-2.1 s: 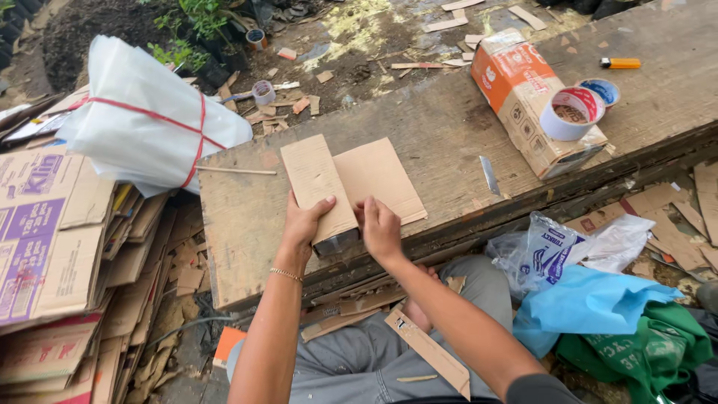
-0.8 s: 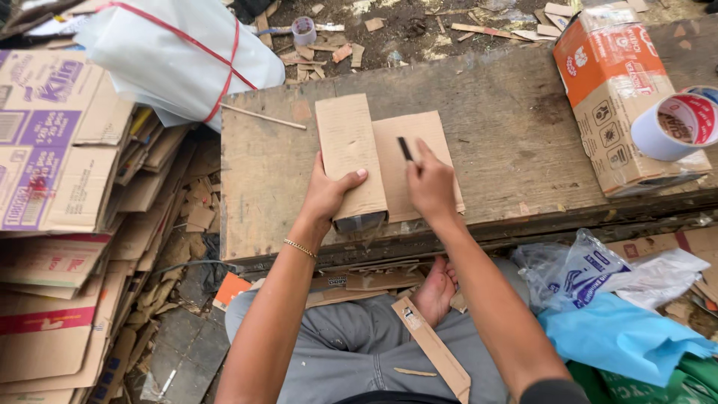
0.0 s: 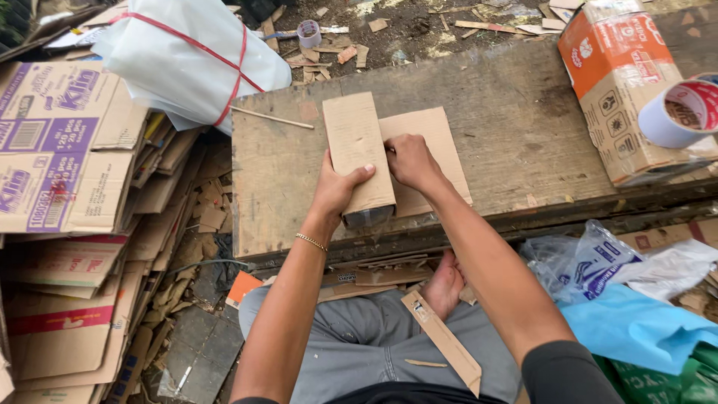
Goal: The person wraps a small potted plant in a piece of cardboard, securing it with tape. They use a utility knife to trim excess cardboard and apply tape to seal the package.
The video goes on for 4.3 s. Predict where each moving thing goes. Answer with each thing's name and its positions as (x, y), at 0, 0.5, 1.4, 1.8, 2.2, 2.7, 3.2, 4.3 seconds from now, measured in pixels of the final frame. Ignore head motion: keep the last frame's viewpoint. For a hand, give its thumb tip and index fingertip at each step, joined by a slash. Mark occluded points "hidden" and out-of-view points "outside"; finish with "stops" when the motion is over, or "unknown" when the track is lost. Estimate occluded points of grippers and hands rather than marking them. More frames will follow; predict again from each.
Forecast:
cardboard wrap around a small potted plant: (363, 157) (374, 158) (368, 157) (369, 157) (380, 158) (382, 165) (379, 161) (374, 159)
utility knife blade: (388, 147) (410, 233) (385, 119) (394, 152) (405, 206) (426, 256) (497, 170) (513, 178)
left hand: (371, 168)/(347, 144) (372, 164)/(346, 141) (376, 168)/(352, 146) (377, 167)/(350, 144) (378, 165)/(354, 145) (377, 167)/(354, 147) (375, 170)/(351, 150) (324, 170)/(332, 146)
right hand: (385, 150)/(381, 148) (417, 238)/(411, 226) (379, 125)/(383, 125) (394, 155)/(390, 150) (410, 207)/(402, 197) (432, 257)/(428, 247) (504, 178)/(535, 150) (405, 150)/(391, 129)

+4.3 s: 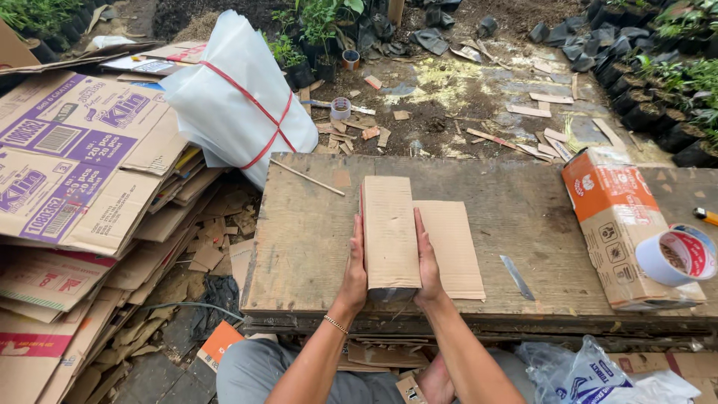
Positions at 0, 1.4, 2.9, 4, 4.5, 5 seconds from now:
cardboard wrap around a small potted plant: (397, 236) (406, 233) (428, 234) (395, 245) stops
left hand: (353, 238)/(358, 215) (373, 232)/(391, 230) (420, 237)/(398, 217) (403, 264)/(368, 227) (412, 258)/(386, 228) (409, 259)/(386, 229)
right hand: (428, 235)/(414, 212) (440, 228)/(417, 235) (454, 240)/(459, 243) (410, 230)/(402, 236) (438, 231)/(427, 238) (455, 247)/(434, 228)

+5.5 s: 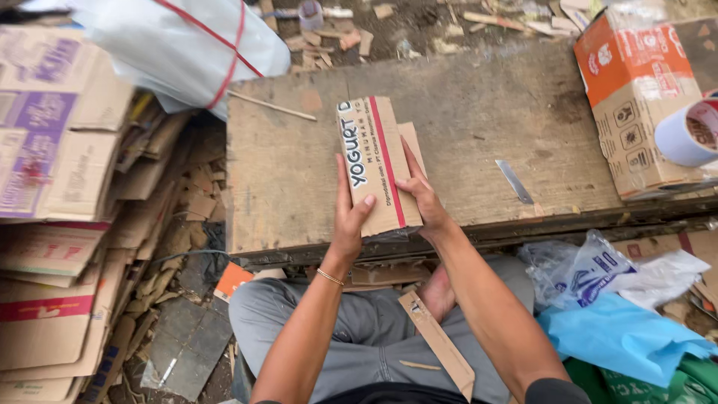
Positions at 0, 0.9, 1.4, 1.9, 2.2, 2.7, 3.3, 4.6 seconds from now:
cardboard wrap around a small potted plant: (379, 165) (384, 163) (395, 169) (399, 162) (385, 161) (387, 162) stops
utility knife blade: (514, 181) (514, 181) (512, 173) (431, 133) (417, 128) (414, 132) (400, 130) hidden
left hand: (372, 197)/(342, 155) (418, 245)/(398, 168) (419, 259)/(404, 171) (419, 260)/(407, 169) (413, 257)/(406, 175) (411, 263)/(409, 179) (415, 255)/(410, 175) (413, 254)/(414, 171)
right hand: (402, 185)/(398, 141) (413, 178)/(404, 144) (514, 185)/(524, 183) (428, 149)/(434, 124) (415, 142)/(421, 123) (408, 145)/(414, 124) (393, 138)/(398, 135) (409, 177)/(401, 169)

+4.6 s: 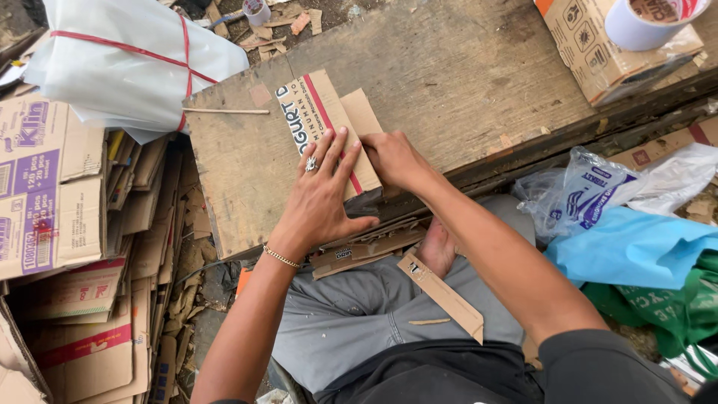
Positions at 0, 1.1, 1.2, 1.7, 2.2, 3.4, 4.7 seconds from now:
cardboard wrap around a small potted plant: (329, 137) (333, 140) (332, 141) (334, 139) (334, 139) (328, 141) (357, 137)
utility knife blade: hidden (360, 109) (350, 100) (347, 96) (347, 99) (438, 132) (462, 105)
left hand: (376, 223)/(354, 140) (381, 228)/(355, 145) (381, 230)/(355, 147) (380, 224)/(356, 144) (378, 222)/(356, 145) (363, 185)/(357, 146) (353, 156)/(321, 140)
right hand: (364, 147)/(355, 141) (370, 112)/(364, 100) (357, 104)/(352, 95) (348, 102)/(343, 93) (348, 104)/(343, 96) (465, 139)/(470, 131) (360, 104)/(374, 132)

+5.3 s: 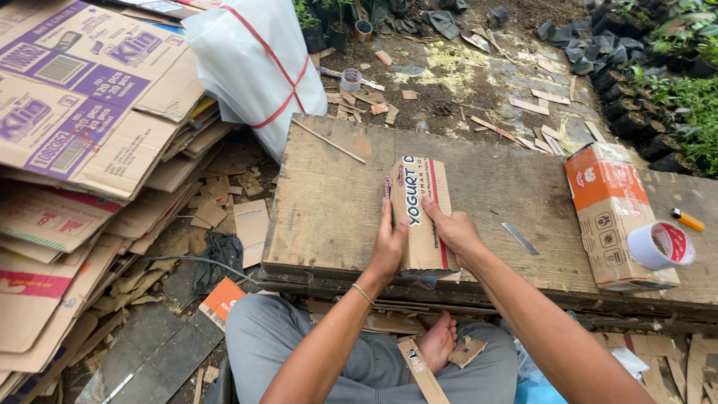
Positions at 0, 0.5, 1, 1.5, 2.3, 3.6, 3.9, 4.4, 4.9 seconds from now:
cardboard wrap around a small potted plant: (422, 215) (423, 206) (426, 208) (430, 209) (440, 207) (442, 209) (440, 206) (410, 227) (398, 275)
left hand: (406, 219)/(385, 200) (395, 213)/(417, 213) (396, 215)/(420, 214) (417, 220)/(421, 206) (433, 222)/(406, 202) (443, 223)/(409, 198) (418, 205)/(411, 198) (390, 268)/(373, 227) (401, 312)/(434, 245)
right hand: (424, 200)/(422, 219) (447, 193)/(426, 205) (454, 193)/(440, 211) (466, 200)/(460, 209) (461, 227)/(452, 225) (459, 210)/(447, 208) (466, 206)/(449, 207) (433, 212)/(415, 218) (411, 233)/(400, 245)

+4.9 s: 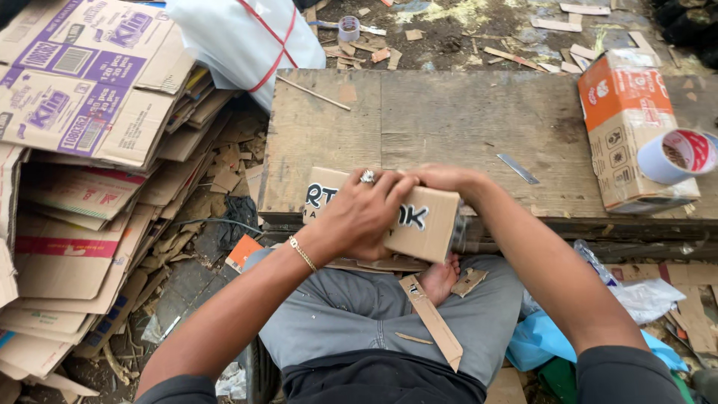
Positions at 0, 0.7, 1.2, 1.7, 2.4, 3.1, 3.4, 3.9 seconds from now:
cardboard wrap around a small potted plant: (384, 213) (404, 166) (401, 169) (405, 172) (403, 170) (411, 168) (408, 169) (408, 176)
white tape roll with red core: (676, 156) (676, 156) (676, 156) (676, 156) (667, 153) (443, 116) (438, 138) (426, 153)
left hand: (382, 245)/(408, 176) (415, 194)/(417, 132) (398, 202)/(417, 131) (406, 206)/(407, 134) (405, 207)/(408, 135) (412, 200)/(413, 135) (414, 201)/(411, 131) (409, 179)/(412, 107)
right hand: (403, 175)/(395, 188) (442, 197)/(431, 125) (440, 202)/(434, 135) (440, 207)/(434, 138) (707, 155)/outside (443, 126)/(487, 105) (431, 163)/(469, 125) (419, 179)/(459, 140)

